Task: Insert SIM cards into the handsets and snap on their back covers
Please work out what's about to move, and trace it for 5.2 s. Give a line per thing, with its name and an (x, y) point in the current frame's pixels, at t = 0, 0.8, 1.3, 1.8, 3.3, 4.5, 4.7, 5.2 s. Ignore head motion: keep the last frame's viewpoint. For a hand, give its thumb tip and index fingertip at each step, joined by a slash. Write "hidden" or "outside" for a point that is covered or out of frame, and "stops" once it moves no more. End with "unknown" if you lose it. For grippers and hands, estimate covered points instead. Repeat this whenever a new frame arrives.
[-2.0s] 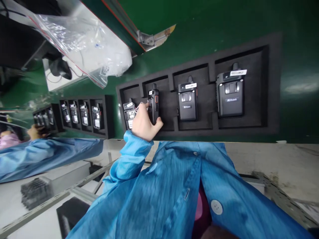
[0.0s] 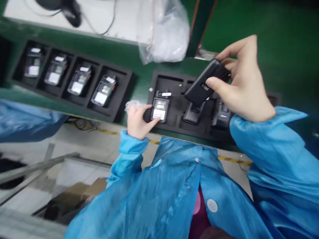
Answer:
black handset with white labels: (160, 108) (155, 114) (157, 111) (159, 107) (165, 106) (181, 116) stops
black back cover with clip: (207, 82) (158, 108) (159, 109) (160, 110) (160, 109) (182, 114) (179, 115) (178, 115)
bunch of white rubber gaskets: (132, 106) (133, 110) (136, 110) (142, 106) hidden (172, 103) (157, 99) (151, 108)
left hand: (156, 118)/(150, 106) (159, 125)/(149, 109) (160, 124)/(152, 106) (165, 119)/(153, 106) (164, 105)/(156, 106) (171, 103)/(160, 109) (164, 100)/(156, 103) (166, 112)/(164, 109)
right hand: (208, 82)/(220, 60) (158, 107)/(157, 96) (160, 108)/(158, 99) (166, 109)/(156, 101) (208, 138)/(210, 133) (232, 142)/(234, 137) (229, 142)/(233, 137) (193, 121)/(190, 105)

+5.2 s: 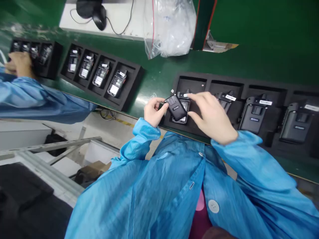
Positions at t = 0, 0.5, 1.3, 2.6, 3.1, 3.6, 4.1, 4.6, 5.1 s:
black foam tray: (237, 113) (237, 113) (237, 113) (237, 113) (237, 113) (237, 113) (238, 115) (289, 88) (304, 46)
black handset with back cover: (224, 104) (224, 104) (224, 104) (224, 104) (224, 104) (224, 104) (224, 104) (278, 81) (297, 32)
black handset with white labels: (181, 111) (181, 111) (183, 109) (180, 106) (180, 106) (180, 106) (179, 108) (212, 82) (223, 55)
black back cover with clip: (176, 108) (177, 105) (180, 110) (179, 108) (180, 108) (179, 109) (179, 111) (211, 85) (223, 58)
bunch of white rubber gaskets: (153, 100) (149, 98) (160, 115) (160, 110) (160, 108) (172, 96) (183, 85) (194, 74) (172, 60)
left hand: (167, 105)/(166, 102) (168, 109)/(165, 100) (177, 129)/(172, 114) (174, 120)/(172, 108) (176, 117)/(173, 108) (177, 109)/(173, 109) (170, 113)/(163, 115) (205, 88)/(194, 90) (189, 71)/(185, 73)
right hand: (191, 115)/(189, 98) (178, 102)/(178, 92) (181, 109)/(183, 98) (187, 128)/(183, 113) (184, 128)/(182, 114) (189, 118)/(184, 108) (231, 149)/(242, 142) (267, 121)/(286, 115) (280, 87)/(310, 77)

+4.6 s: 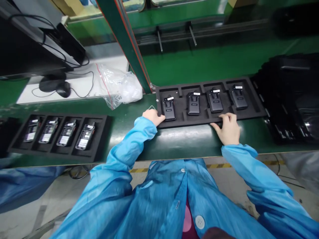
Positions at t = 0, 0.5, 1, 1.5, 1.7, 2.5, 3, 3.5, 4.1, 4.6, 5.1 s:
black foam tray: (205, 103) (201, 81) (179, 65) (179, 65) (179, 65) (179, 65) hidden hidden hidden hidden hidden
black handset with back cover: (193, 104) (187, 81) (157, 69) (157, 69) (157, 69) (157, 69) hidden hidden hidden hidden hidden
black handset with white labels: (169, 109) (170, 89) (176, 78) (181, 67) (183, 63) (183, 63) hidden hidden hidden hidden hidden
black back cover with clip: (169, 111) (171, 91) (176, 79) (181, 68) (183, 63) (183, 63) hidden hidden hidden hidden hidden
black foam tray: (58, 134) (58, 134) (61, 133) (101, 134) (138, 135) (163, 131) stops
bunch of white rubber gaskets: (152, 109) (130, 106) (136, 119) (142, 132) (184, 134) (188, 133) (197, 137) (193, 138) (187, 132) (186, 129) (186, 132)
white rubber gasket: hidden hidden hidden hidden hidden hidden hidden hidden (204, 138) (200, 129) (201, 129)
left hand: (163, 115)/(157, 119) (146, 110)/(144, 111) (104, 141)/(98, 140) (153, 139)/(147, 138) (196, 144)/(188, 140) (189, 142)/(193, 131) (200, 147)/(203, 133) (198, 150)/(199, 130) (186, 129)/(190, 123) (196, 142)/(200, 137) (197, 143)/(199, 133)
right hand: (213, 123)/(220, 115) (208, 100)/(218, 91) unknown

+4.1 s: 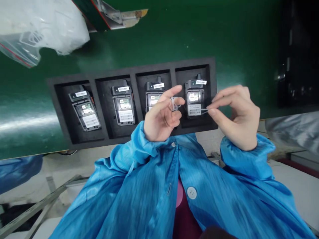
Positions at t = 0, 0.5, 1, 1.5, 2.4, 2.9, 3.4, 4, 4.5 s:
bunch of white rubber gaskets: (174, 104) (173, 98) (174, 102) (174, 101) (175, 95) (168, 98) (154, 117) (152, 131) (157, 126)
white rubber gasket: (200, 111) (194, 97) (195, 97) (195, 97) (196, 97) (196, 97) hidden hidden hidden
left hand: (173, 100)/(180, 88) (187, 116)/(193, 108) (189, 116)/(192, 102) (189, 116)/(192, 102) (194, 113)/(191, 95) (187, 118)/(190, 110) (147, 151)/(145, 148) (158, 158)/(157, 159) (158, 155)/(154, 157)
right hand: (208, 110)/(209, 110) (199, 93)/(200, 94) (200, 93)/(201, 93) (208, 108)/(200, 101) (204, 110)/(202, 97) (198, 107)/(196, 96) (171, 111)/(164, 105) (157, 138)/(152, 131) (163, 116)/(165, 117)

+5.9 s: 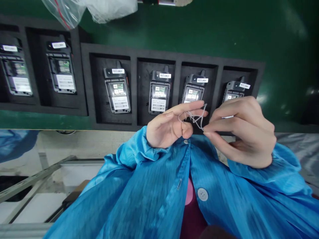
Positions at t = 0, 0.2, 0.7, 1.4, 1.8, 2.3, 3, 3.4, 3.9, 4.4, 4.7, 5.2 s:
bunch of white rubber gaskets: (190, 117) (185, 113) (148, 84) (167, 99) (169, 100) (170, 99) (174, 91) (157, 91) (160, 112) (152, 114) (149, 111) (100, 101)
white rubber gasket: (200, 118) (199, 124) (199, 105) (193, 93) stops
white rubber gasket: hidden hidden hidden hidden hidden hidden hidden hidden hidden (155, 109) (154, 112) (147, 104)
left hand: (177, 114)/(201, 103) (178, 112)/(200, 101) (174, 106)/(180, 106) (182, 114)/(188, 96) (183, 115)/(189, 97) (184, 114)/(187, 99) (187, 106)/(189, 88) (182, 113)/(187, 101) (149, 146)/(150, 145) (126, 132)/(141, 140) (125, 113)/(159, 99) (82, 106)/(107, 90)
right hand: (206, 131)/(211, 130) (209, 129)/(211, 130) (206, 101)/(208, 102) (203, 88)/(203, 91) (202, 90)/(204, 87) (201, 111)/(197, 103) (199, 109)/(199, 96) (200, 112)/(198, 102) (174, 112)/(172, 102) (167, 109)/(169, 110) (171, 117)/(172, 118) (162, 102)/(164, 105)

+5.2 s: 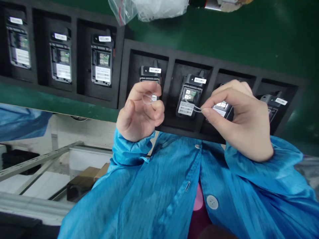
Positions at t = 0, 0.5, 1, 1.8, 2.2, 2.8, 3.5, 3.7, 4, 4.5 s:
black foam tray: (208, 99) (208, 99) (208, 99) (208, 99) (208, 99) (208, 99) (208, 99) (231, 103) (255, 106) (255, 106)
bunch of white rubber gaskets: (151, 99) (158, 101) (162, 101) (163, 102) (167, 93) (172, 93) (121, 96) (149, 102) (201, 113) (207, 131)
white rubber gasket: (196, 109) (189, 95) (189, 93) (191, 93) (191, 94) (192, 94) (195, 94) stops
left hand: (137, 102)/(158, 89) (178, 110)/(182, 98) (179, 112)/(185, 98) (183, 115)/(187, 97) (184, 107)/(186, 89) (183, 106)/(189, 90) (151, 105)/(155, 89) (164, 103)/(176, 104) (190, 106)/(207, 109) (212, 132)/(231, 108)
right hand: (206, 108)/(207, 111) (196, 93)/(198, 94) (195, 89)/(196, 90) (205, 108)/(198, 96) (204, 106)/(198, 91) (200, 108)/(197, 93) (195, 136)/(194, 131) (214, 138)/(215, 132) (230, 139)/(239, 130) (221, 130)/(216, 132)

